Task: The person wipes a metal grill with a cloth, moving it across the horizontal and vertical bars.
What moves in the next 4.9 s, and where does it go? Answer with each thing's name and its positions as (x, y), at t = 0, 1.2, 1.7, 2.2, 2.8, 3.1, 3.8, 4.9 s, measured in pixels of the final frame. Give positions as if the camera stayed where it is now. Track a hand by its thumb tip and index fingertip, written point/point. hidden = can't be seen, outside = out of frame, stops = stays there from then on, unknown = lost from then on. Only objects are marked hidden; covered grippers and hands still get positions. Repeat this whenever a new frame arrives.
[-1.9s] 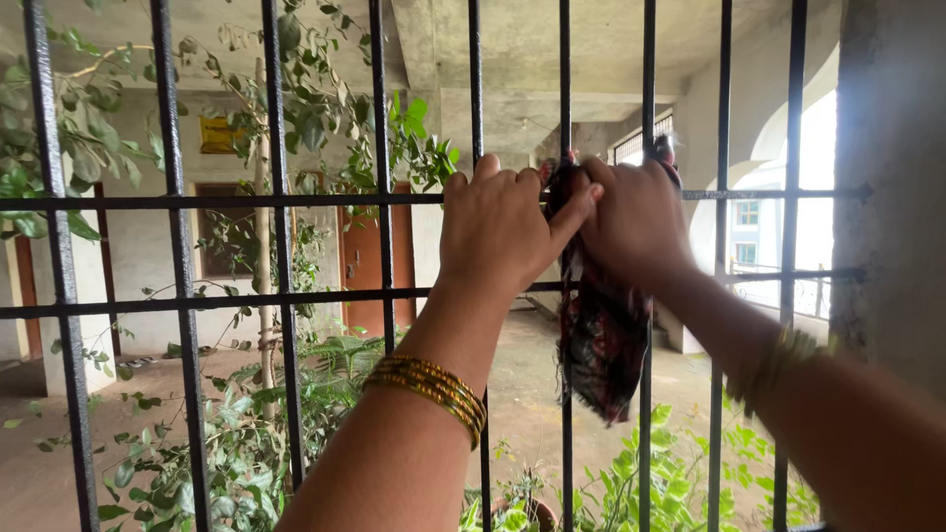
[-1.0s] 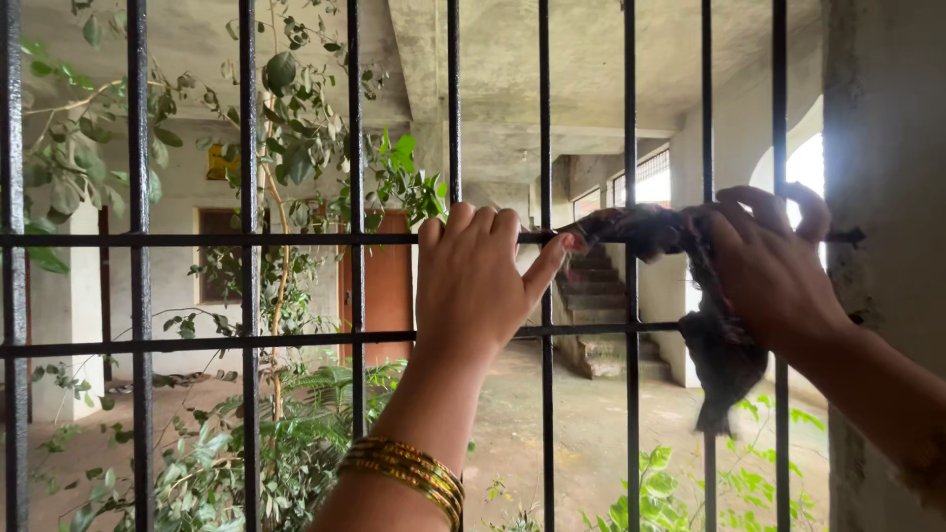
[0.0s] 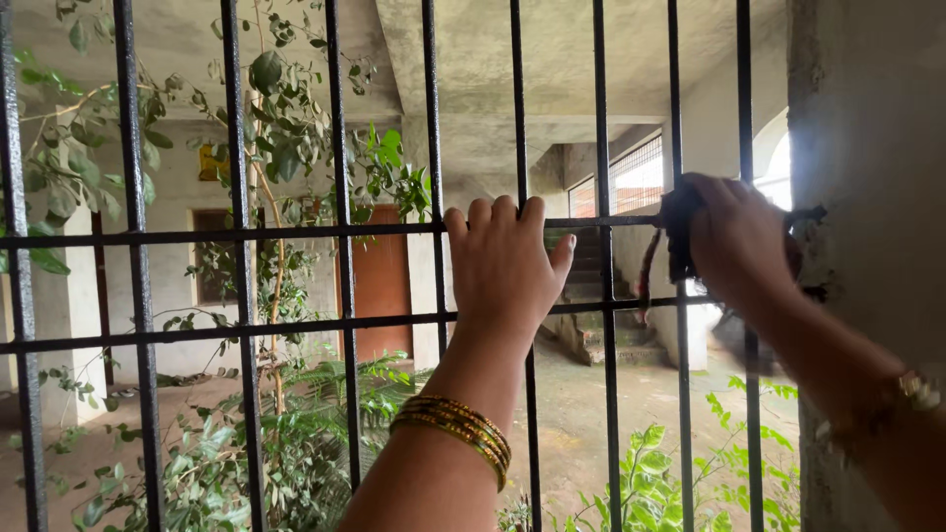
dark red-patterned cloth: (683, 233) (758, 268) (841, 258) (800, 285) (807, 359) (814, 366) (783, 291) (814, 358)
left hand: (569, 240)/(530, 217) (565, 226)/(536, 213) (566, 229)/(539, 221) (558, 229)/(535, 215) stops
right hand: (699, 204)/(688, 187) (748, 230)/(735, 202) (806, 202)/(788, 180) (786, 215)/(758, 201) (806, 298)/(790, 272) (788, 295)/(789, 297) (785, 219)/(780, 233) (789, 297)/(795, 284)

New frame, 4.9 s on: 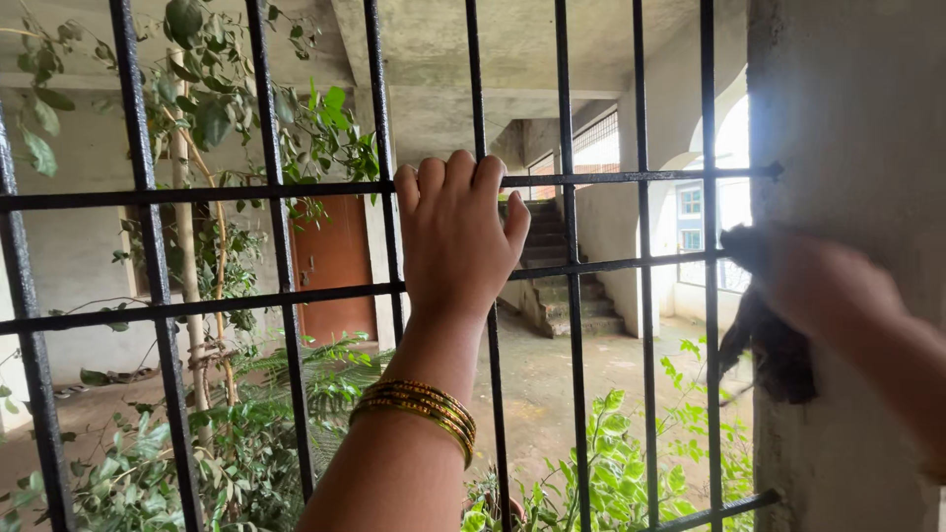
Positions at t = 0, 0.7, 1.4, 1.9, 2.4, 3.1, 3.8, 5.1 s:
dark red-patterned cloth: (769, 318) (760, 246) (717, 168) (722, 207) (714, 293) (655, 271) (636, 234) (610, 283)
left hand: (510, 193)/(490, 183) (512, 194)/(487, 186) (523, 199)/(499, 174) (521, 193)/(502, 177) (515, 192)/(495, 179) (516, 196)/(494, 183) (509, 198)/(488, 181) (547, 187)/(472, 137)
right hand: (747, 259)/(751, 245) (750, 198)/(746, 161) (715, 145)/(719, 125) (671, 177)/(675, 185) (692, 279)/(685, 246) (674, 221)/(651, 222) (621, 220)/(604, 171) (606, 244)/(570, 197)

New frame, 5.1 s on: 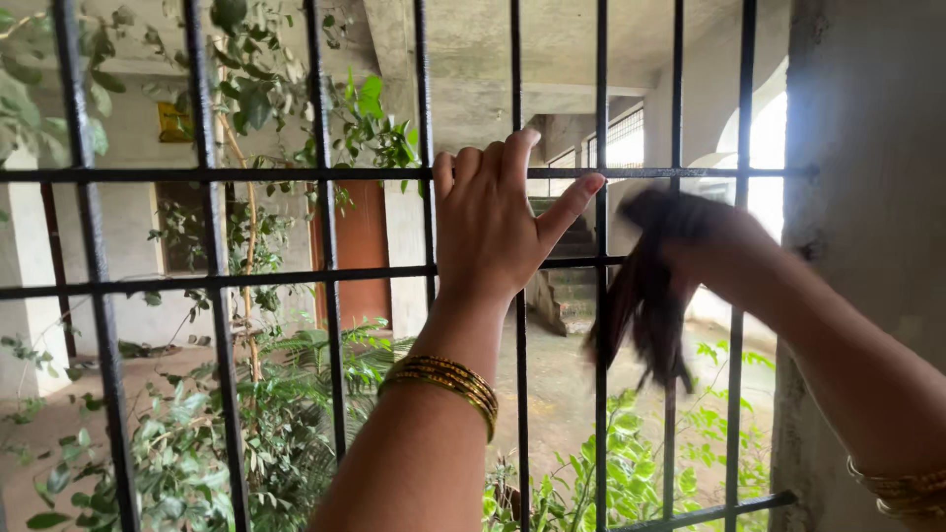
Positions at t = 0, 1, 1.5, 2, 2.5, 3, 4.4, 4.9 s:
dark red-patterned cloth: (653, 278) (614, 241) (608, 347) (520, 268) (512, 261) (562, 291) (505, 292) (517, 331)
left hand: (602, 182)/(529, 134) (395, 218)/(349, 157) (398, 220)/(358, 181) (390, 232)/(365, 184) (392, 238)/(362, 175) (392, 246)/(365, 172) (408, 304)/(370, 278) (395, 333)/(359, 270)
right hand: (651, 240)/(617, 194) (589, 212)/(589, 216) (603, 303)/(599, 271) (498, 210)/(501, 162) (535, 204)/(526, 181) (570, 231)/(564, 205) (512, 313)/(489, 245) (529, 307)/(510, 263)

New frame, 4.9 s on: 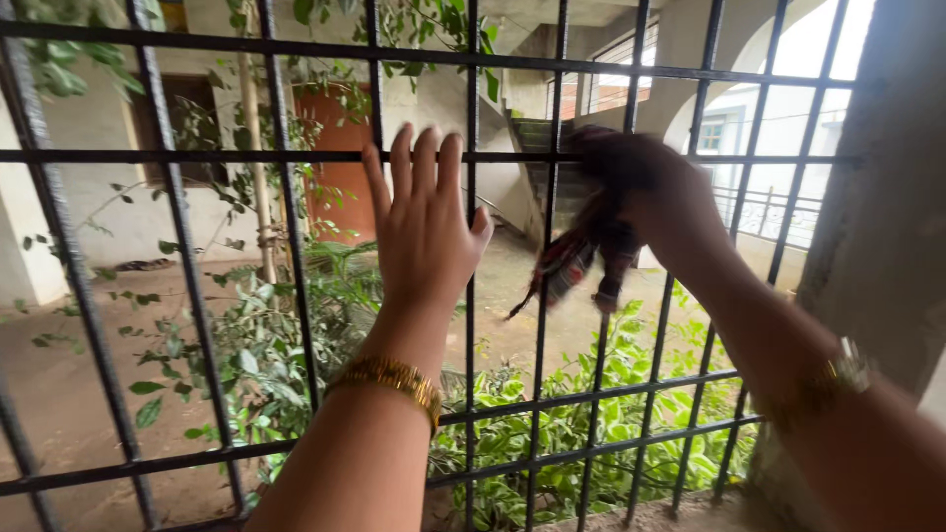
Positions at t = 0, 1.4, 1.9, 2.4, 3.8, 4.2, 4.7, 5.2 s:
dark red-patterned cloth: (599, 207) (607, 329) (629, 346) (476, 312) (490, 261) (481, 378) (530, 336) (707, 296)
left hand: (478, 207)/(448, 141) (478, 321)/(472, 338) (504, 319)/(448, 296) (454, 294)/(416, 269) (498, 175)/(490, 185) (487, 336)/(485, 340) (582, 330)/(505, 270) (587, 253)/(534, 228)
right hand: (614, 183)/(597, 139) (612, 262)/(592, 267) (643, 316)/(643, 307) (624, 298)/(613, 289) (587, 337)/(585, 349) (583, 341)/(579, 345) (609, 356)/(611, 314) (739, 258)/(744, 254)

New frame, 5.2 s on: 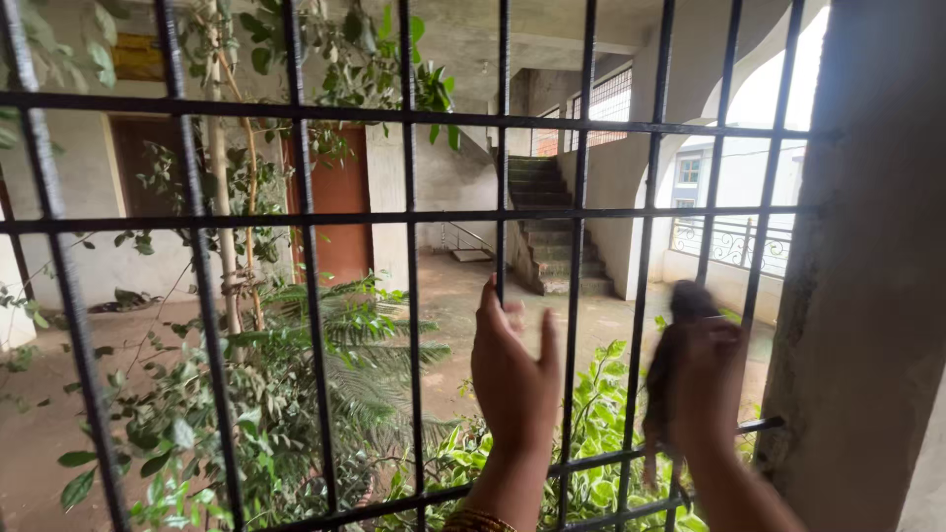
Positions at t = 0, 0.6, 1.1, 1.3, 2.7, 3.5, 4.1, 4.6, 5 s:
dark red-patterned cloth: (673, 355) (625, 304) (625, 308) (624, 287) (602, 363) (596, 368) (726, 277) (759, 275) (728, 255)
left hand: (541, 312)/(485, 284) (494, 335)/(494, 330) (497, 338)/(498, 335) (500, 340)/(499, 334) (496, 335)/(496, 332) (492, 356)/(495, 359) (494, 356)/(496, 360) (483, 366)/(486, 370) (487, 365)/(490, 371)
right hand: (703, 315)/(708, 309) (611, 315)/(633, 284) (651, 294)/(650, 269) (644, 276)/(654, 250) (625, 335)/(607, 346) (623, 340)/(602, 353) (728, 282)/(737, 267) (722, 245)/(701, 232) (717, 253)/(701, 235)

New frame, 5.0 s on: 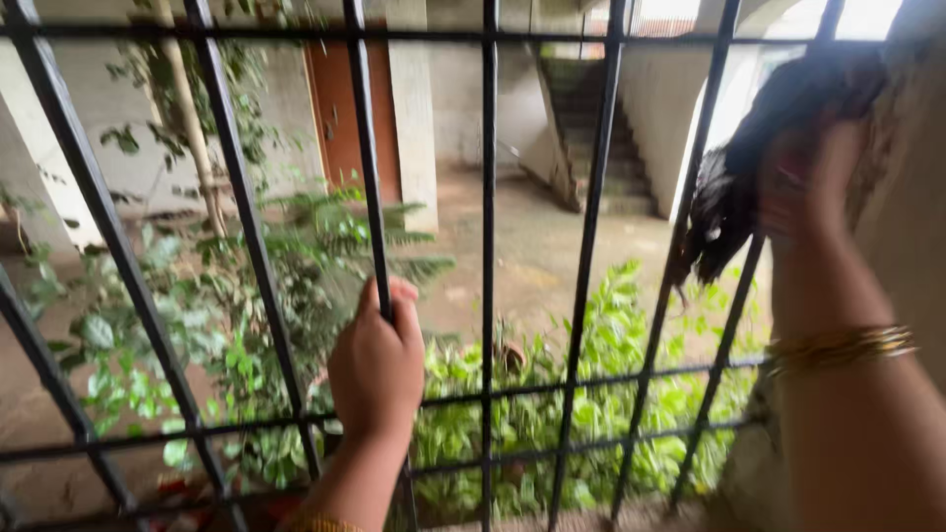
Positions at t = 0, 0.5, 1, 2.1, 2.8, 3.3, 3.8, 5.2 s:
dark red-patterned cloth: (761, 155) (713, 239) (727, 305) (646, 367) (794, 358) (731, 340) (765, 397) (612, 411)
left hand: (394, 292)/(404, 298) (396, 286)/(406, 289) (399, 280)/(407, 286) (402, 289)/(406, 289) (446, 377)/(394, 367) (447, 379)/(397, 371) (445, 385)/(398, 379) (429, 397)/(398, 369)
right hand: (745, 152)/(728, 127) (739, 239)/(752, 200) (767, 227)/(732, 241) (649, 374)/(664, 327) (790, 351)/(768, 325) (738, 335)/(759, 305) (730, 360)/(731, 339) (632, 368)/(627, 349)

